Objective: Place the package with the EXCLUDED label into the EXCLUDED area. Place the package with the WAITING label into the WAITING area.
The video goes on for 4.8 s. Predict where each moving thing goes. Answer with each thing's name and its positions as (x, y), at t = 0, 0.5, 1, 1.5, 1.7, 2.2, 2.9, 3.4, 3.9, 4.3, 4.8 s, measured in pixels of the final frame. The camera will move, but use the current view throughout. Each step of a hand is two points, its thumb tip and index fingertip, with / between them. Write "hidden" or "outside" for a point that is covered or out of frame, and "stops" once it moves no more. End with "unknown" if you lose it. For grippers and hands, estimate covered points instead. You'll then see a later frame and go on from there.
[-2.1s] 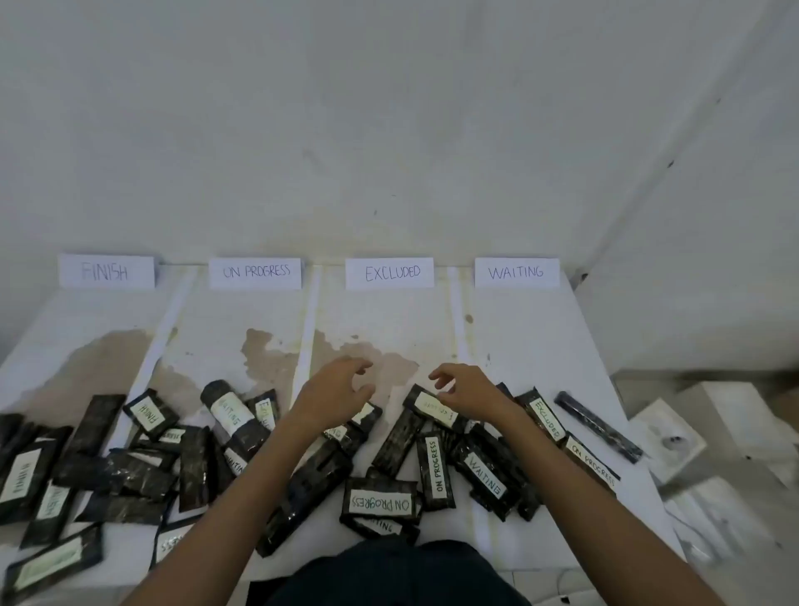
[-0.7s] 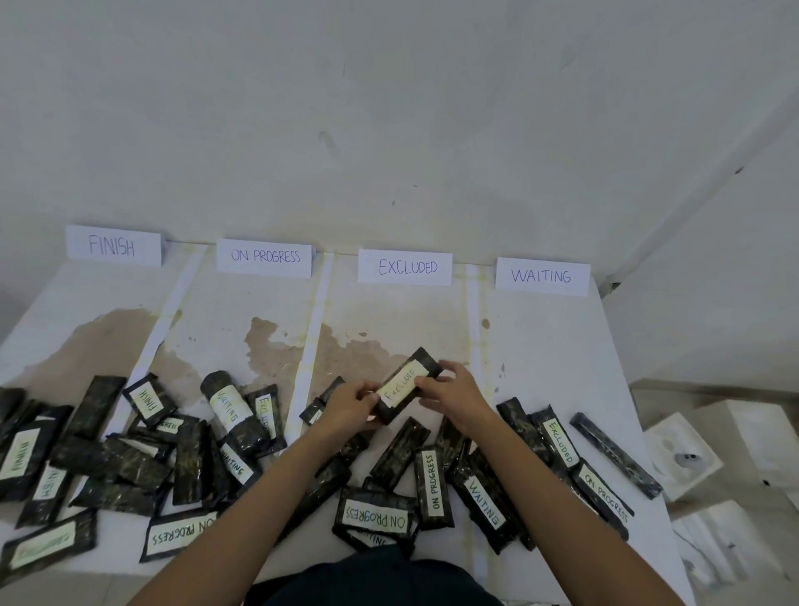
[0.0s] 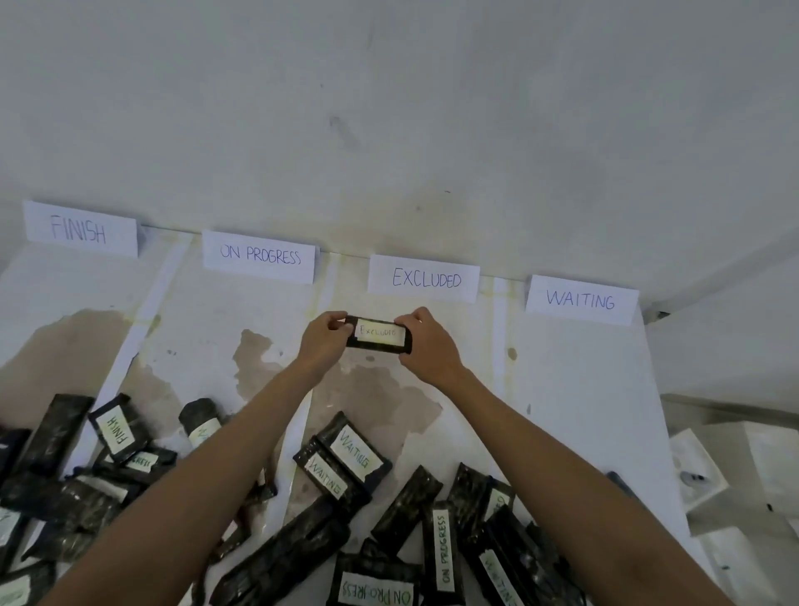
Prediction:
small black EXCLUDED package: (378, 334) (368, 300) stops
small black WAITING package: (355, 451) (355, 451) (355, 451) (349, 456) (345, 455) (360, 443) (540, 372) (549, 331) (530, 318) (539, 318) (537, 318)
left hand: (347, 324)/(347, 315) (344, 301)/(347, 288) (345, 335)/(343, 320) (331, 443)/(331, 421) (326, 456)/(328, 433) (331, 444)/(328, 409) (455, 373)/(458, 335) (501, 346)/(498, 317) (498, 336)/(497, 308) (505, 344)/(503, 315) (499, 436)/(499, 403)
right hand: (403, 353)/(398, 323) (391, 318)/(385, 293) (393, 344)/(388, 316) (358, 465)/(367, 430) (349, 477)/(364, 435) (372, 468)/(374, 422) (564, 395)/(546, 358) (569, 346)/(551, 322) (549, 328)/(535, 306) (562, 338)/(545, 313) (550, 453)/(541, 424)

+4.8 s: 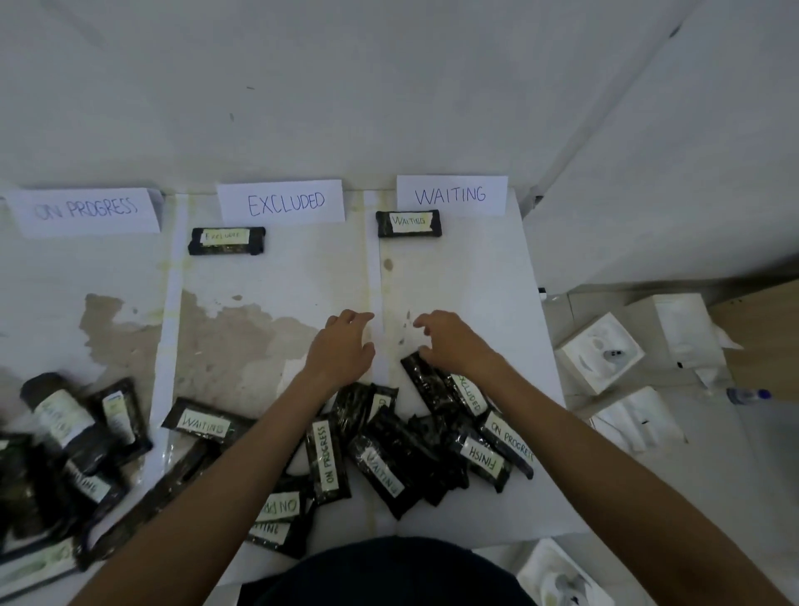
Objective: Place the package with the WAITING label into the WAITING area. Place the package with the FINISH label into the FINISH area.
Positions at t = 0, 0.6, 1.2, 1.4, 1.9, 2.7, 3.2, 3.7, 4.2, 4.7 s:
black FINISH package: (427, 382) (431, 366) (410, 351) (379, 349) (256, 329) outside outside outside outside outside
left hand: (368, 341)/(369, 311) (379, 365)/(383, 346) (394, 355)/(396, 349) (365, 345)/(367, 336) (247, 342)/(249, 334) outside outside outside outside outside/(12, 376)
right hand: (420, 347)/(415, 323) (427, 351)/(427, 327) (422, 336)/(420, 316) (376, 331)/(380, 307) (260, 360)/(269, 327) outside outside outside outside (16, 438)/(48, 375)

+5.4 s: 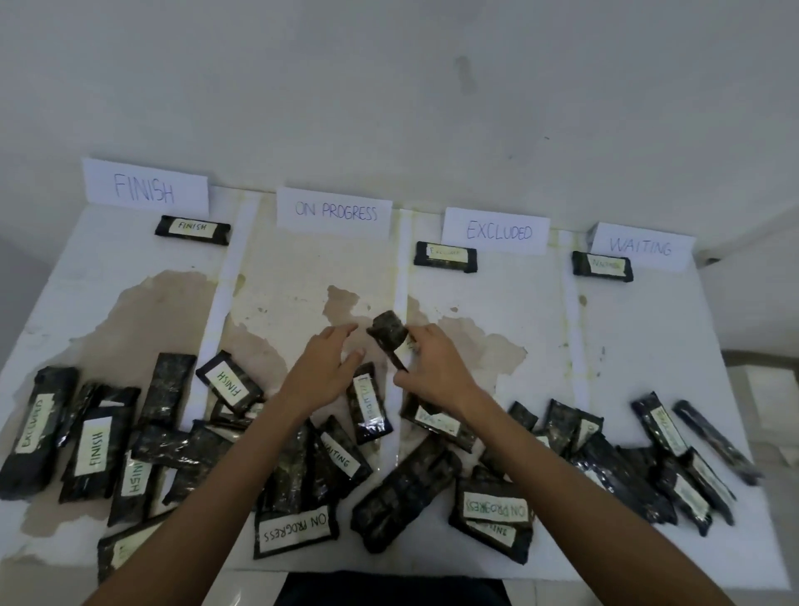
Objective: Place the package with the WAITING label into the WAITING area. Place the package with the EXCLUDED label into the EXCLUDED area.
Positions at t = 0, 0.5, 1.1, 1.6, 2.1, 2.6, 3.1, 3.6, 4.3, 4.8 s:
black WAITING roll: (402, 347) (552, 340) (678, 324) (675, 281) stops
black EXCLUDED package: (663, 426) (663, 426) (663, 426) (663, 426) (663, 426) (663, 426) (654, 420) (608, 377) (523, 349) (523, 322)
black ON PROGRESS package: (709, 479) (709, 479) (709, 479) (709, 479) (709, 479) (709, 479) (709, 479) (678, 419) (603, 398) (589, 396)
left hand: (360, 345)/(356, 319) (514, 343)/(506, 312) (601, 326)/(592, 300) (597, 293)/(595, 262) (596, 290)/(595, 260) (598, 353)/(598, 320) (588, 391)/(577, 353) (558, 381)/(553, 344) (505, 344)/(499, 332) (478, 331)/(471, 307)
right hand: (394, 374)/(400, 331) (556, 365)/(556, 316) (679, 336)/(666, 305) (677, 292)/(662, 268) (677, 296)/(661, 266) (668, 345)/(660, 314) (646, 437)/(659, 406) (606, 396)/(607, 359) (520, 365)/(520, 335) (526, 341)/(521, 308)

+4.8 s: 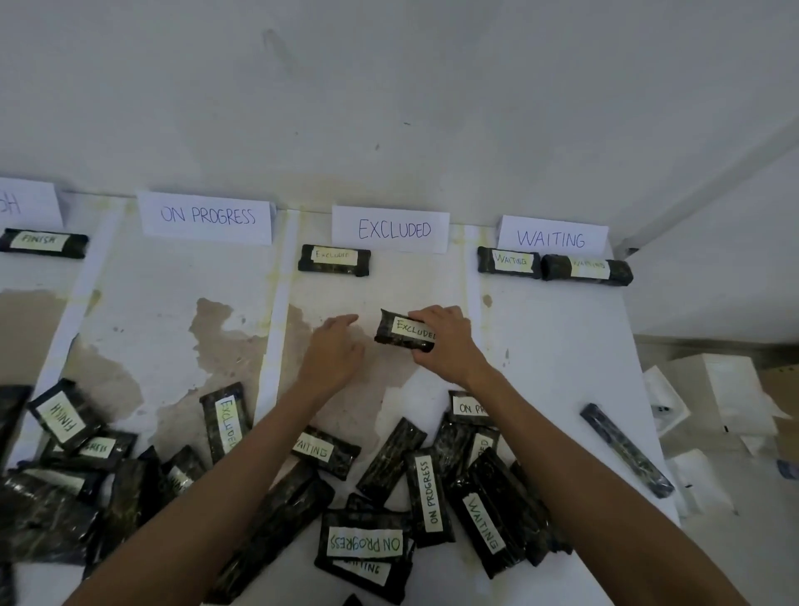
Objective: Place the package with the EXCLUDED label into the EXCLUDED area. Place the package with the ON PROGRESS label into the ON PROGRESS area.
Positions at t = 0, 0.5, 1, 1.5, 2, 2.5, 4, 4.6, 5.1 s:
black EXCLUDED package: (412, 330) (404, 273) stops
black ON PROGRESS package: (479, 407) (479, 407) (479, 407) (479, 407) (472, 404) (337, 343) (237, 256) stops
wide black EXCLUDED package: (227, 422) (227, 422) (227, 422) (227, 422) (227, 422) (227, 422) (227, 422) (241, 431) (277, 361)
left hand: (357, 343)/(354, 315) (340, 321)/(335, 293) (355, 331)/(352, 302) (422, 397)/(429, 375) (405, 395)/(411, 368) (273, 363)/(275, 326) (183, 354)/(190, 324) (204, 436)/(245, 412) (261, 383)/(269, 343)
right hand: (412, 351)/(409, 314) (409, 285)/(400, 258) (412, 293)/(408, 256) (487, 413)/(467, 375) (484, 421)/(465, 381) (354, 366)/(338, 321) (211, 324)/(215, 289) (275, 402)/(283, 380) (311, 398)/(320, 372)

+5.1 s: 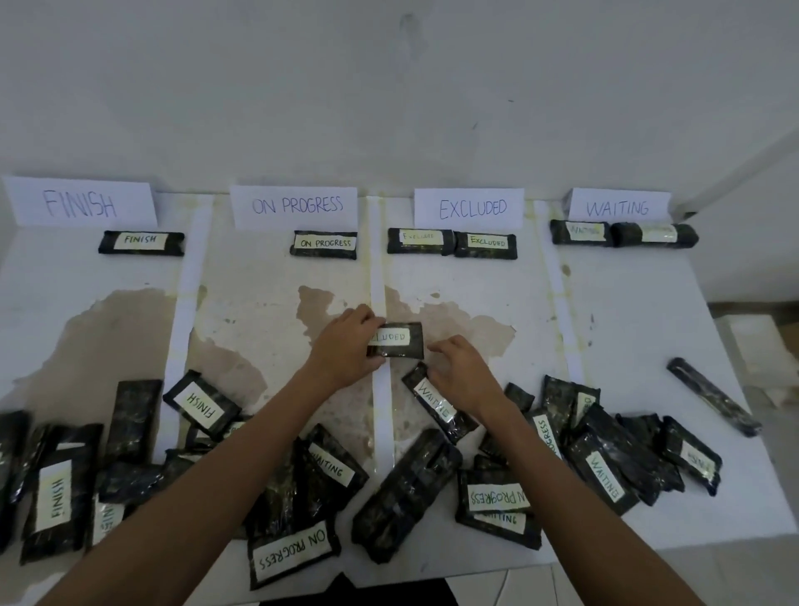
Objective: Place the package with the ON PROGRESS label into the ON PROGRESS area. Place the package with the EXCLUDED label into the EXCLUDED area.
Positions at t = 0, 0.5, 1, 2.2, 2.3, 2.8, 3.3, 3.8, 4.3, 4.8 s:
wide black EXCLUDED package: (390, 339) (419, 276) stops
flat black WAITING package: (438, 401) (438, 401) (438, 401) (516, 348) (535, 334) (584, 277) (583, 264) (594, 260) stops
long thin black EXCLUDED package: (714, 396) (714, 396) (714, 396) (714, 396) (714, 396) (714, 396) (714, 396) (714, 396) (715, 402) (706, 349)
left hand: (380, 359)/(380, 322) (419, 293)/(411, 261) (410, 306)/(417, 279) (517, 371)/(502, 334) (537, 356)/(519, 319) (589, 293)/(575, 263) (588, 276)/(579, 249) (604, 292)/(605, 270) (645, 361)/(645, 345) (679, 375)/(679, 342)
right hand: (430, 370)/(430, 346) (449, 335)/(449, 314) (456, 336)/(452, 318) (562, 359)/(554, 335) (577, 350)/(571, 327) (611, 340)/(611, 316) (615, 323)/(612, 306) (629, 328)/(623, 309) (682, 384)/(680, 361) (752, 339)/(756, 309)

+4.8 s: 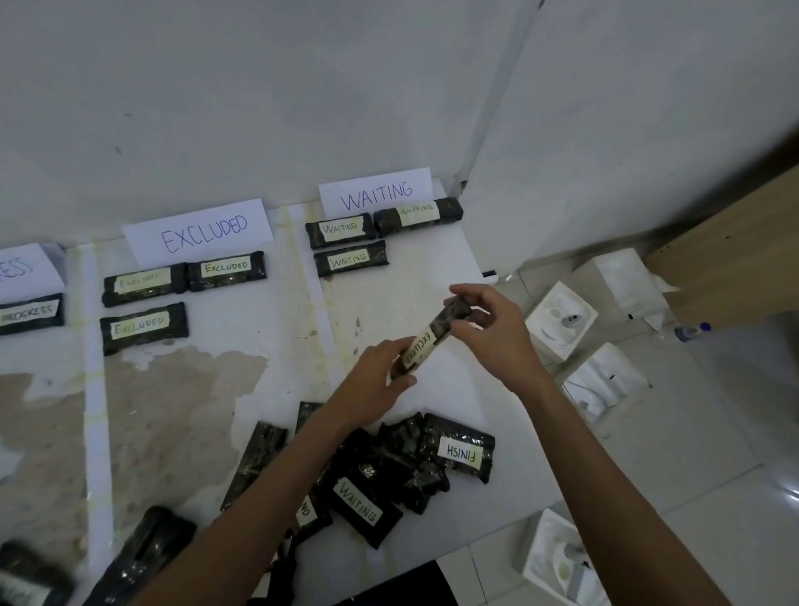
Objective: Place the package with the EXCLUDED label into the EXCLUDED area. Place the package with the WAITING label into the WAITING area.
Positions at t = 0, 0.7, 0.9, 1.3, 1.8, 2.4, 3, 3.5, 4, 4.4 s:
long thin black EXCLUDED package: (427, 340) (326, 367) (305, 378) (287, 331) (258, 297) (253, 296) stops
narrow black ON PROGRESS package: (306, 512) (306, 512) (306, 512) (306, 512) (306, 512) (306, 512) (306, 512) (271, 482) (208, 487) (124, 484)
left hand: (413, 373)/(415, 335) (302, 379)/(312, 348) (289, 381)/(286, 327) (270, 369)/(264, 342) (227, 308)/(232, 287) (231, 311)/(230, 284) (267, 457)/(275, 425) (246, 514)/(254, 467) (178, 515)/(193, 488) (86, 498)/(112, 470)
right hand: (453, 324)/(449, 291) (341, 375)/(333, 345) (316, 395)/(320, 377) (259, 354)/(270, 350) (298, 308)/(285, 281) (298, 307)/(287, 272) (300, 442)/(302, 412) (256, 494)/(283, 448) (185, 482)/(241, 423) (178, 481)/(138, 461)

